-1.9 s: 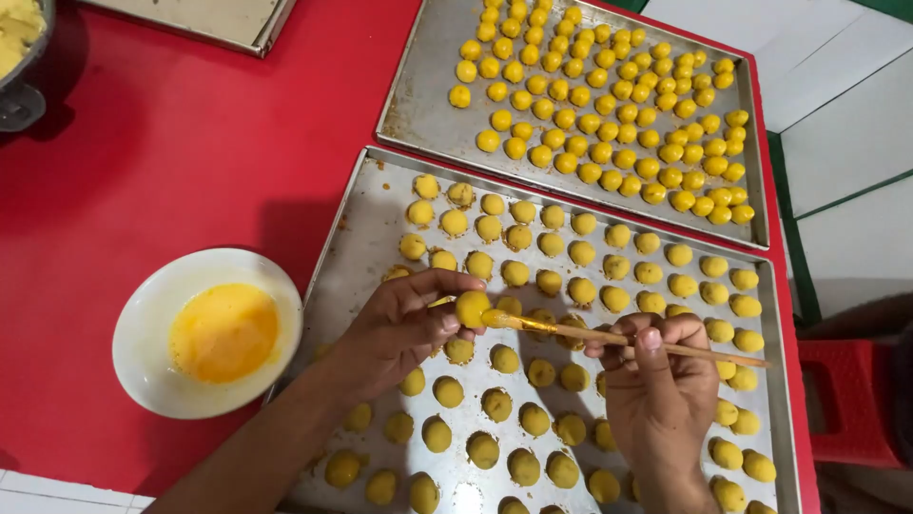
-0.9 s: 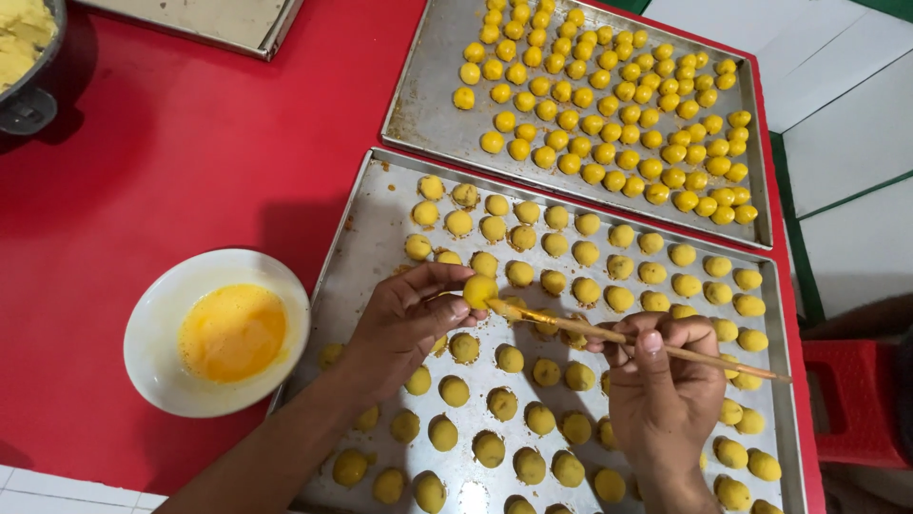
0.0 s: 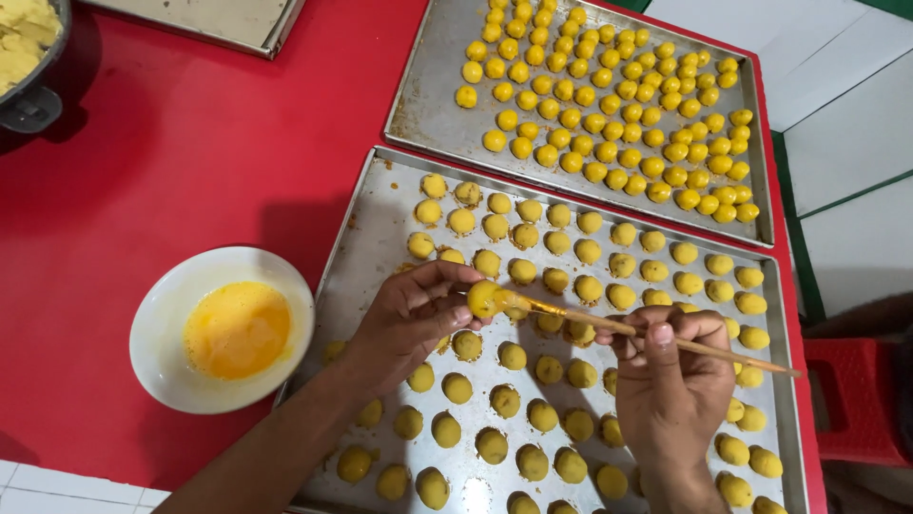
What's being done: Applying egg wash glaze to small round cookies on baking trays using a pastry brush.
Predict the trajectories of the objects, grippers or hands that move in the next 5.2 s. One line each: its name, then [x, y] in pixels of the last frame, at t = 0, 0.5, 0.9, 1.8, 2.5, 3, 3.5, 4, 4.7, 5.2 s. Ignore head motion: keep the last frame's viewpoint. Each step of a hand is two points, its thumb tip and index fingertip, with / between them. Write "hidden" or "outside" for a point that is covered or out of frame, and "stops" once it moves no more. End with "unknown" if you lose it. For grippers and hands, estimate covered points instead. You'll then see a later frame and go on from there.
wooden-handled pastry brush: [646, 334] [645, 346] [645, 334] [663, 345] [666, 340] [658, 362] [678, 336] [673, 361] [679, 360] [681, 348]
small round yellow cookie: [485, 298] [481, 297] [482, 307] [469, 309] [465, 315] [466, 313] [473, 321] [470, 296] [469, 301] [442, 317]
left hand: [468, 315]/[476, 282] [468, 312]/[473, 282] [472, 324]/[483, 289] [483, 333]/[477, 290] [476, 333]/[474, 298] [476, 332]/[472, 292] [481, 346]/[467, 281] [463, 320]/[467, 282] [455, 319]/[469, 283] [447, 346]/[442, 292]
right hand: [660, 329]/[670, 340] [657, 339]/[669, 349] [662, 324]/[680, 331] [662, 329]/[690, 338] [656, 324]/[689, 334] [646, 346]/[678, 357] [683, 318]/[715, 330] [670, 347]/[700, 356] [679, 344]/[710, 355] [732, 353]/[749, 366]

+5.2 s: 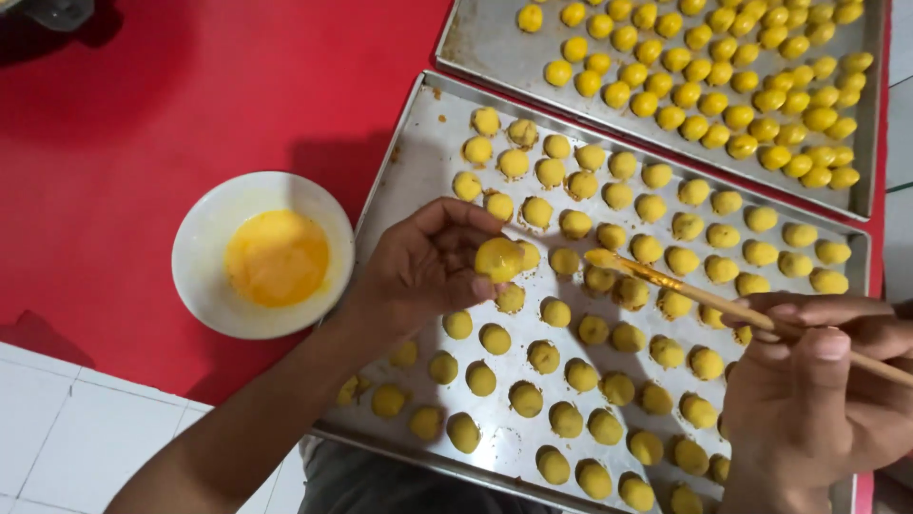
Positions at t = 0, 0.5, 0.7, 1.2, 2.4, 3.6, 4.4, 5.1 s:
wooden-handled pastry brush: [763, 321] [792, 343] [796, 353] [795, 364] [772, 337] [808, 356] [817, 340] [746, 321]
small round yellow cookie: [498, 260] [524, 340] [534, 422] hidden [514, 444] stops
small round yellow cookie: [553, 465] [553, 465] [553, 465] [553, 465] [553, 465] hidden [566, 280] [561, 262]
left hand: [496, 293]/[495, 234] [528, 364]/[539, 317] [525, 446]/[555, 400] [502, 448]/[540, 443] [475, 284]/[490, 268] [585, 456]/[560, 464] [556, 304]/[581, 268] [559, 287]/[563, 246]
right hand: [831, 332]/[848, 349] [868, 363]/[883, 372] [867, 370]/[876, 382] [874, 385]/[884, 396] [831, 350]/[860, 352] [853, 358]/[865, 362] [846, 336]/[861, 339] [755, 311]/[788, 319]

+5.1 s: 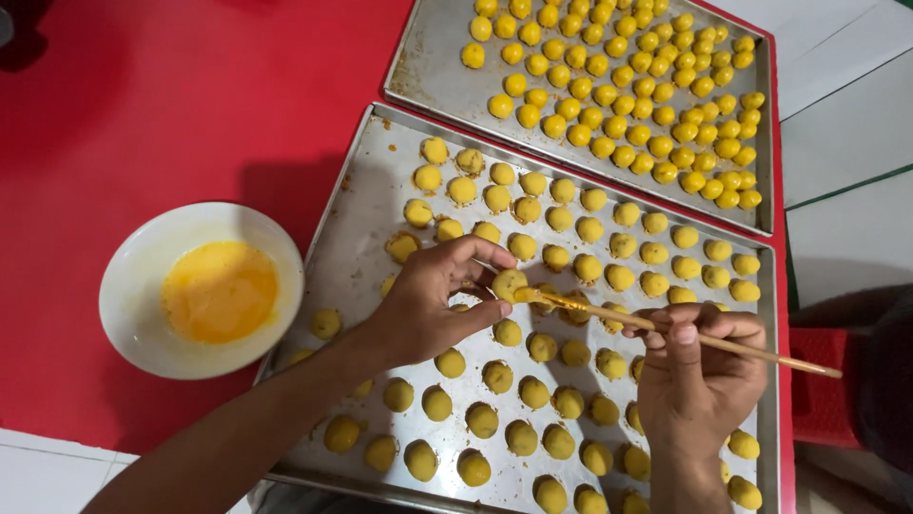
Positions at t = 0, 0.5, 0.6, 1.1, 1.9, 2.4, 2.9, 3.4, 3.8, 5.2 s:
wooden-handled pastry brush: [675, 333] [686, 347] [678, 353] [695, 350] [696, 342] [676, 365] [707, 343] [487, 329] [306, 302] [325, 307]
small round yellow cookie: [509, 286] [514, 287] [511, 283] [523, 296] [526, 303] [515, 288] [518, 303] [494, 294] [471, 286] hidden
left hand: [509, 309]/[511, 270] [514, 309]/[515, 271] [514, 305]/[510, 266] [521, 319]/[522, 279] [518, 324]/[530, 286] [514, 311]/[517, 271] [515, 325]/[521, 287] [508, 284]/[510, 260] [353, 292]/[373, 270] [323, 426]/[429, 224]
right hand: [681, 324]/[708, 329] [691, 338]/[714, 343] [683, 346]/[710, 350] [703, 339]/[729, 343] [706, 332]/[729, 344] [689, 357]/[710, 368] [712, 332]/[742, 342] [439, 334]/[477, 325] [266, 324]/[280, 305] [284, 319]/[307, 305]

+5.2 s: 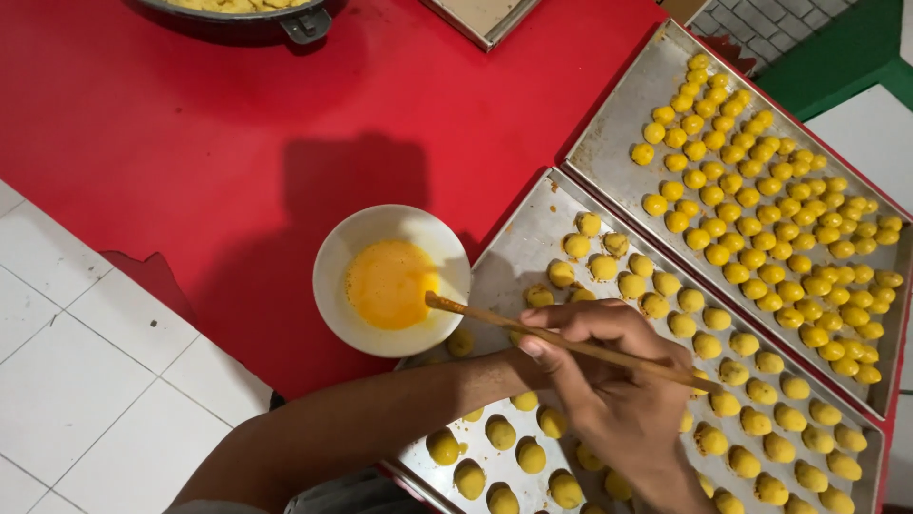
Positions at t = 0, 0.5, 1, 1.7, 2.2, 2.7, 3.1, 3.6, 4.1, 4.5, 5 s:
wooden-handled pastry brush: [571, 346] [519, 346] [507, 346] [608, 359] [814, 460] [819, 474] [811, 483] [836, 487] [819, 488] [827, 501] [831, 500]
small round yellow cookie: hidden [641, 342] [637, 337] [648, 345] [656, 350] [670, 376] [667, 371] [668, 367] [666, 372] [670, 370] [660, 366]
left hand: [681, 463]/[874, 356] [529, 350]/[636, 321] [537, 352]/[624, 315] [639, 350]/[642, 322] [648, 368]/[661, 336] [661, 389]/[677, 362] [662, 388]/[673, 358] [655, 381]/[673, 350] [654, 383]/[669, 360] [659, 380]/[672, 356] [641, 369]/[659, 351]
right hand: [524, 340]/[557, 339] [480, 348]/[502, 339] [470, 347]/[489, 345] [580, 350]/[614, 356] [831, 470]/[863, 482] [828, 481]/[865, 492] [815, 487]/[852, 501] [848, 497]/outside [834, 501]/outside [833, 506]/outside [835, 499]/outside

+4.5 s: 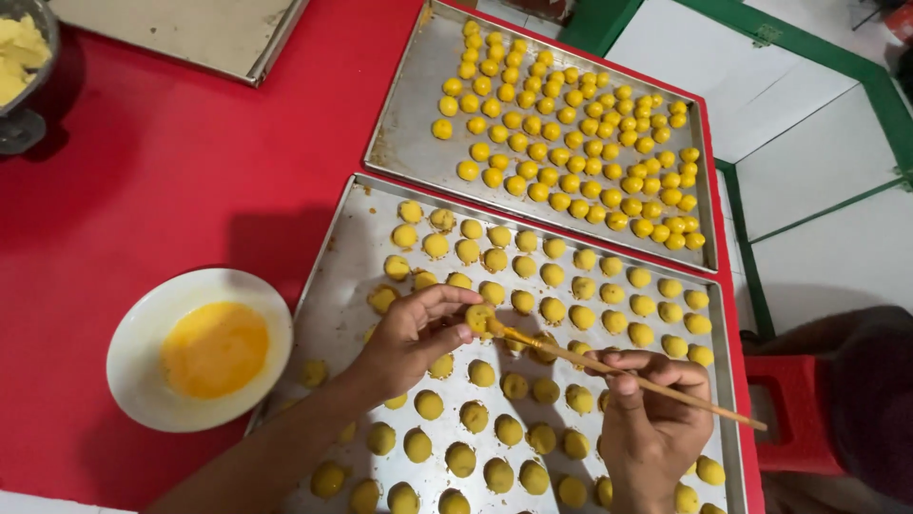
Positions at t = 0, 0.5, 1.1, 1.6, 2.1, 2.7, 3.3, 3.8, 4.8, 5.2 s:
wooden-handled pastry brush: [621, 374] [628, 371] [608, 377] [606, 381] [610, 377] [614, 381] [614, 381] [611, 389] [620, 375] [611, 385]
right hand: [623, 377]/[653, 378] [628, 370]/[660, 374] [613, 381]/[644, 384] [605, 383]/[636, 388] [612, 378]/[643, 381] [609, 382]/[643, 381] [612, 381]/[645, 379] [606, 389]/[640, 389] [615, 371]/[647, 374] [608, 384]/[641, 385]

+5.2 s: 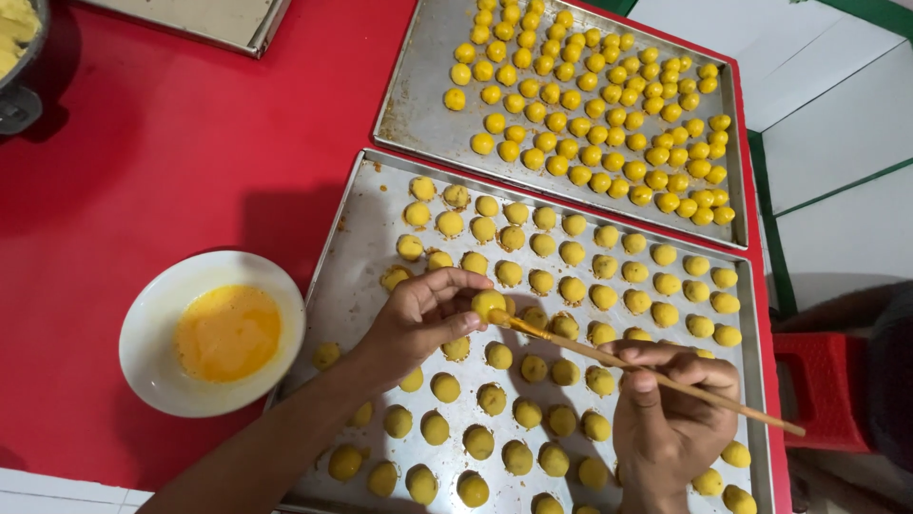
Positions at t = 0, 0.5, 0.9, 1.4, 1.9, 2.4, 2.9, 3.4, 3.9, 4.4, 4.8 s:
wooden-handled pastry brush: [643, 373] [652, 377] [597, 360] [291, 347] [266, 357] [278, 335] [269, 338] [338, 288] [602, 312] [607, 328] [610, 330]
small round yellow cookie: [488, 306] [490, 307] [486, 306] [443, 293] [465, 282] [447, 284] [449, 282] [453, 278] [457, 273] [465, 278] [466, 282]
left hand: [478, 322]/[489, 289] [479, 323]/[489, 290] [483, 325]/[489, 288] [372, 316]/[438, 265] [458, 298]/[468, 262] [378, 296]/[454, 266] [358, 302]/[453, 267] [415, 273]/[471, 255] [447, 288]/[457, 255] [448, 293]/[463, 259] [462, 308]/[467, 265]
right hand: [640, 372]/[676, 374] [646, 374]/[683, 378] [585, 365]/[634, 352] [263, 365]/[269, 351] [246, 371]/[238, 360] [248, 355]/[266, 334] [238, 363]/[250, 342] [323, 294]/[353, 277] [614, 314]/[638, 314] [613, 329]/[642, 332] [612, 330]/[644, 335]

